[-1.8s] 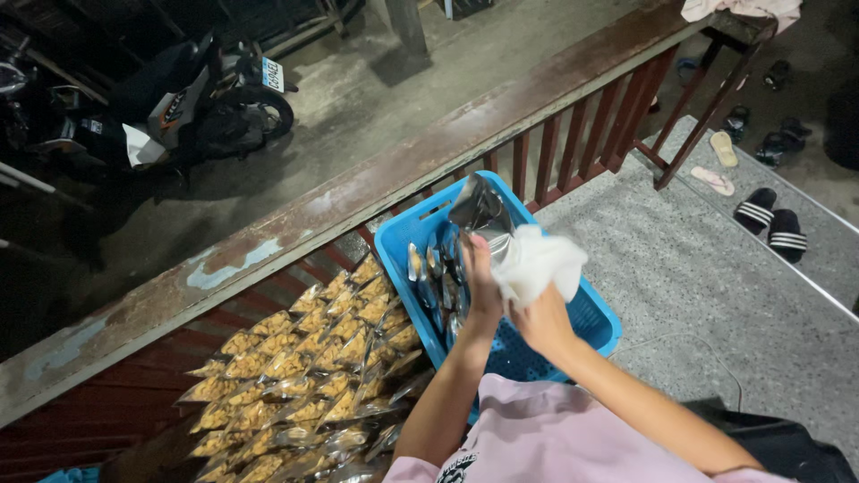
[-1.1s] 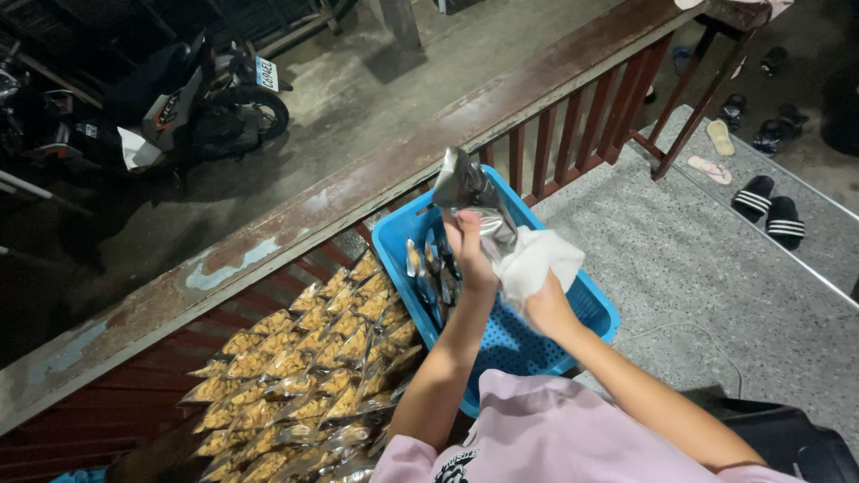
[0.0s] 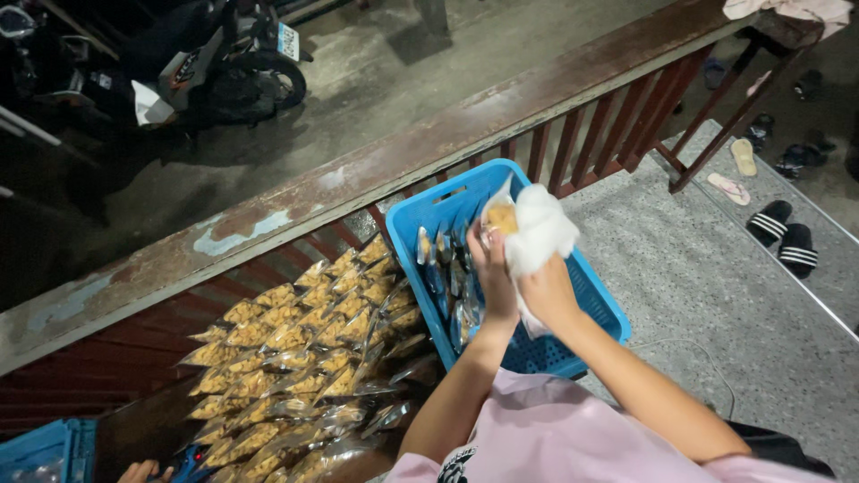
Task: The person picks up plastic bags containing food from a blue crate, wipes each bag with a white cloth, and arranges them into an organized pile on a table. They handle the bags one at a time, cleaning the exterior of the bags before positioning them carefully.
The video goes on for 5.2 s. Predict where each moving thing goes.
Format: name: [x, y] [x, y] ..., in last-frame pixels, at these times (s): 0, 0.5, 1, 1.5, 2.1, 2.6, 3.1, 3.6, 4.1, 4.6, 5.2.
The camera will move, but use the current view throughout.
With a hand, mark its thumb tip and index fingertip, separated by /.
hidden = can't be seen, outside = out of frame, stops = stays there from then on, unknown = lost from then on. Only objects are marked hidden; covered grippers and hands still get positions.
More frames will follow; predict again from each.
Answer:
white cloth: [540, 231] [559, 337] [542, 341] [542, 341] [542, 341] [542, 341] [542, 341] [542, 341] [539, 339] [538, 341] [551, 312]
clear bag of yellow snacks: [502, 231] [512, 248] [536, 266] [481, 314] [414, 406] [424, 416] [423, 400] [421, 384] hidden hidden hidden
clear bag of yellow snacks: hidden hidden hidden hidden [470, 326] [470, 326] [470, 326] [470, 326] [474, 305] [496, 302] [508, 247]
left hand: [495, 237]/[484, 217] [479, 230]/[488, 214] [513, 245]/[510, 242] [458, 292]/[447, 293] [400, 412]/[395, 395] [401, 423]/[407, 401] [409, 407]/[409, 405] [432, 385]/[427, 373] [512, 323]/[491, 330] [488, 310]/[486, 316] [475, 240]/[474, 234]
right hand: [514, 262]/[513, 240] [544, 321]/[554, 316] [555, 214]/[545, 198] [502, 263]/[497, 250] [442, 388]/[445, 376] [431, 418]/[449, 401] [439, 395]/[449, 385] [463, 398]/[458, 388] [551, 344]/[550, 342] [548, 338]/[544, 330] [565, 322]/[553, 295]

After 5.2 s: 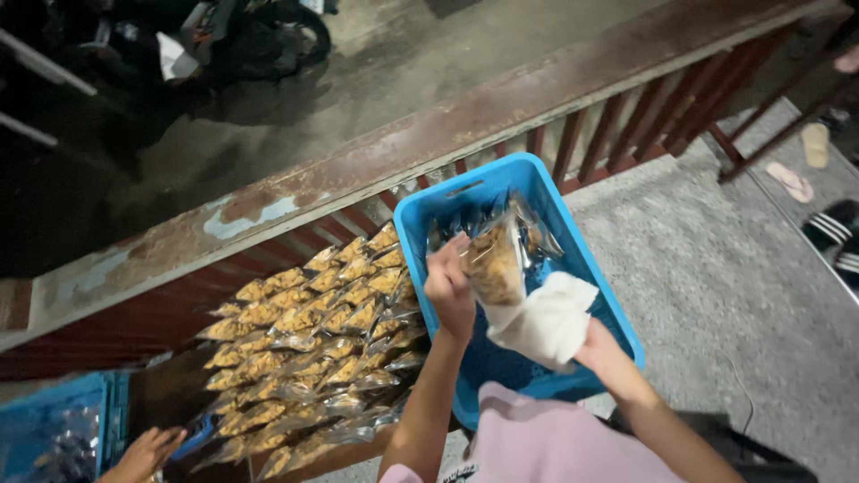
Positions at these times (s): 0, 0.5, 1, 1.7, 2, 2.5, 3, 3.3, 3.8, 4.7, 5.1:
white cloth: [548, 319] [553, 353] [597, 326] [595, 290] [535, 272] [532, 256] [532, 261] [508, 250] [499, 252] [539, 318] [521, 303]
clear bag of yellow snacks: [494, 264] [488, 331] [501, 351] [493, 352] [489, 357] [493, 362] [491, 356] [484, 361] [485, 363] [485, 373] [480, 359]
left hand: [456, 256]/[457, 247] [452, 250]/[454, 258] [496, 268]/[494, 272] [498, 279]/[498, 278] [495, 285]/[495, 278] [492, 284]/[501, 284] [478, 278]/[484, 278] [474, 281]/[483, 278] [473, 278]/[481, 284] [485, 290]/[491, 287] [465, 272]/[475, 273]
right hand: [555, 340]/[547, 307] [604, 316]/[557, 311] [615, 328]/[596, 304] [558, 318]/[557, 298] [505, 314]/[512, 292] [516, 302]/[510, 286] [537, 309]/[532, 289] [510, 302]/[508, 290] [509, 300]/[498, 287] [530, 305]/[509, 276] [509, 291]/[513, 275]

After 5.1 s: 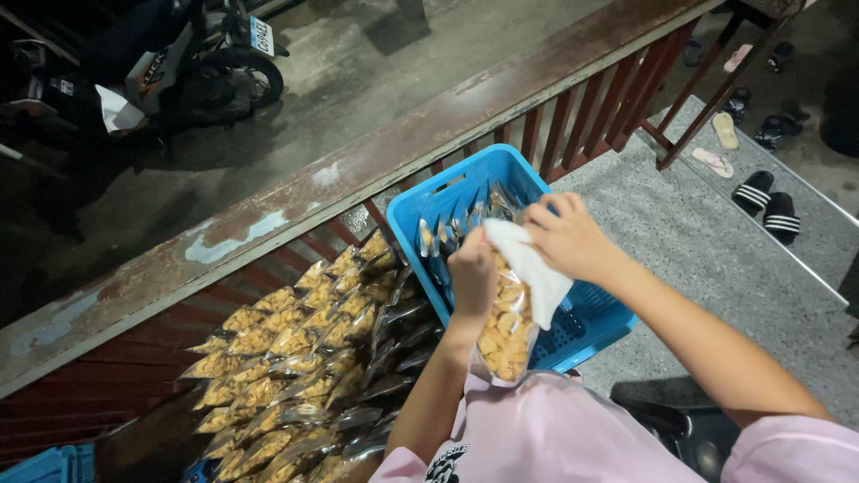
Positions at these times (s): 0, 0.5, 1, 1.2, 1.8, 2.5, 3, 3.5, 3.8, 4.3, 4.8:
white cloth: [530, 268] [569, 283] [589, 261] [584, 297] [540, 199] [534, 224] [537, 292] [543, 266] [529, 260] [521, 284] [526, 269]
clear bag of yellow snacks: [507, 319] [536, 326] [537, 287] [538, 281] [512, 241] [500, 235] [487, 221] [483, 217] [499, 223] [490, 218] [499, 218]
left hand: [482, 239]/[490, 240] [505, 251]/[520, 240] [484, 220]/[497, 226] [496, 218]/[485, 207] [510, 255]/[524, 218] [493, 256]/[521, 229] [460, 220]/[479, 210] [454, 215]/[489, 199] [474, 239]/[516, 214] [463, 223]/[477, 199] [475, 222]/[503, 206]
right hand: [527, 249]/[527, 234] [537, 248]/[535, 234] [542, 277]/[535, 268] [546, 269]/[532, 262] [508, 248]/[538, 197] [497, 261]/[520, 206] [533, 302]/[541, 265] [535, 321]/[525, 298] [515, 267]/[518, 222] [508, 297]/[522, 262] [514, 277]/[533, 249]

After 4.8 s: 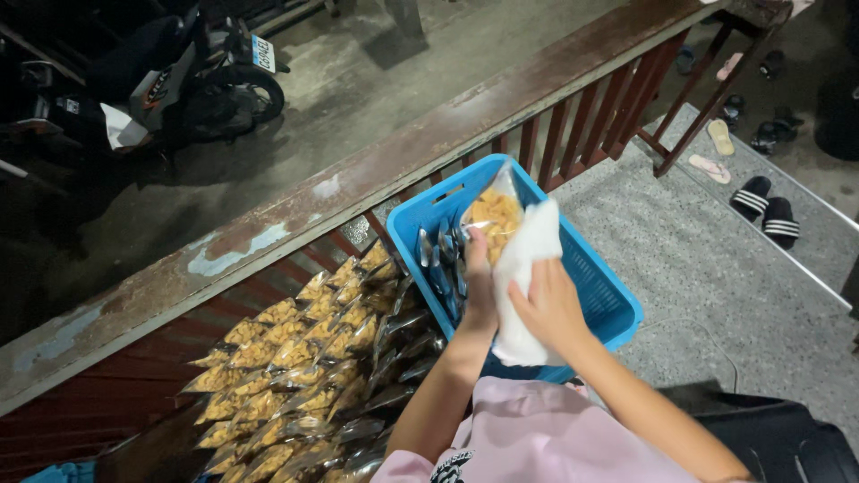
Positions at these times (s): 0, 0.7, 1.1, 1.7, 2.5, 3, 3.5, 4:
white cloth: [526, 275] [546, 322] [555, 323] [532, 333] stops
clear bag of yellow snacks: [495, 225] [486, 242] [482, 249] [491, 264] [460, 304] [427, 386] [457, 437] [442, 430]
left hand: [471, 230]/[499, 213] [435, 225]/[470, 199] [433, 228]/[476, 204] [445, 235]/[469, 220] [425, 290]/[419, 293] [401, 394]/[394, 378] [419, 444]/[422, 435] [419, 451]/[423, 427]
right hand: [513, 283]/[530, 254] [557, 317]/[553, 306] [565, 312]/[550, 301] [547, 264]/[528, 251] [493, 285]/[493, 281] [454, 372]/[455, 359] [476, 432]/[481, 415] [455, 426]/[466, 411]

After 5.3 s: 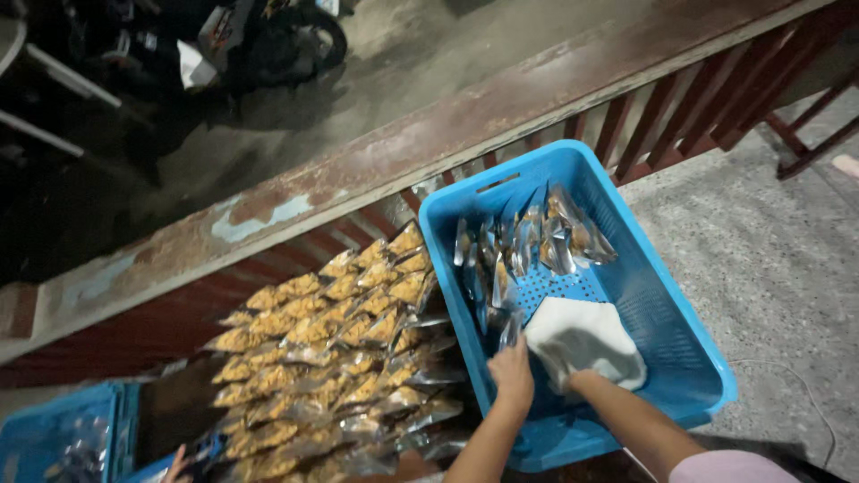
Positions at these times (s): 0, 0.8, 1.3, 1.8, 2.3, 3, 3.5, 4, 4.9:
white cloth: [584, 342] [601, 299] [627, 311] [643, 318] [648, 318] [647, 309] [649, 306] [629, 299] [635, 300]
clear bag of yellow snacks: [509, 333] [522, 330] [548, 372] [569, 371] [564, 376] [584, 388] [600, 404] [588, 396] [595, 397]
left hand: [515, 355]/[517, 329] [480, 312]/[498, 280] [504, 299]/[515, 277] [546, 286]/[566, 273] [545, 285]/[558, 280] [584, 297]/[586, 291] [595, 310]/[615, 301] [576, 300]/[595, 292] [585, 299]/[602, 289]
right hand: [547, 390]/[551, 390] [631, 296]/[616, 294] [648, 333]/[625, 282] [615, 305]/[625, 285] [621, 311]/[635, 288] [631, 354]/[625, 318] [617, 324]/[625, 309] [606, 328]/[612, 304] [636, 340]/[616, 310]

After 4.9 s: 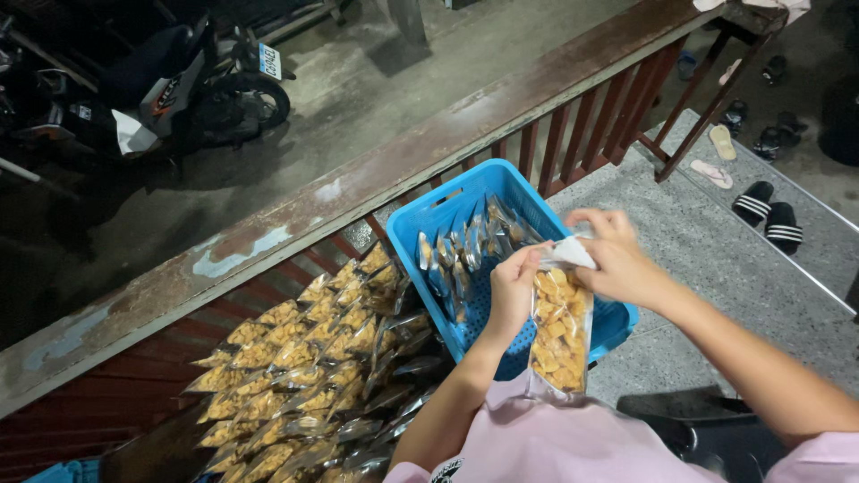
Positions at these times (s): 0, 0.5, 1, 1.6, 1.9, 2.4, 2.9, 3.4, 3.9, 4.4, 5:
white cloth: [573, 254] [584, 257] [604, 280] [564, 280] [573, 290] [556, 255] [601, 287] [574, 243] [511, 317] [488, 306] [490, 311]
clear bag of yellow snacks: [560, 326] [557, 325] [557, 330] [557, 337] [557, 341] [560, 332] [554, 330] [549, 315] [473, 261] [439, 254] [437, 255]
left hand: [538, 250]/[548, 242] [529, 253]/[544, 246] [533, 254]/[546, 250] [521, 264]/[533, 252] [525, 257]/[531, 250] [530, 252]/[535, 253] [522, 256]/[529, 259] [495, 233]/[512, 225] [456, 194]/[486, 192] [436, 204]/[463, 191] [412, 183]/[440, 178]
right hand: [579, 274]/[561, 255] [591, 272]/[575, 253] [613, 265]/[590, 251] [567, 283]/[535, 249] [561, 265]/[555, 249] [566, 271]/[560, 252] [609, 269]/[599, 258] [564, 278]/[565, 247] [493, 342]/[491, 302] [462, 355]/[464, 306] [463, 349]/[474, 285]

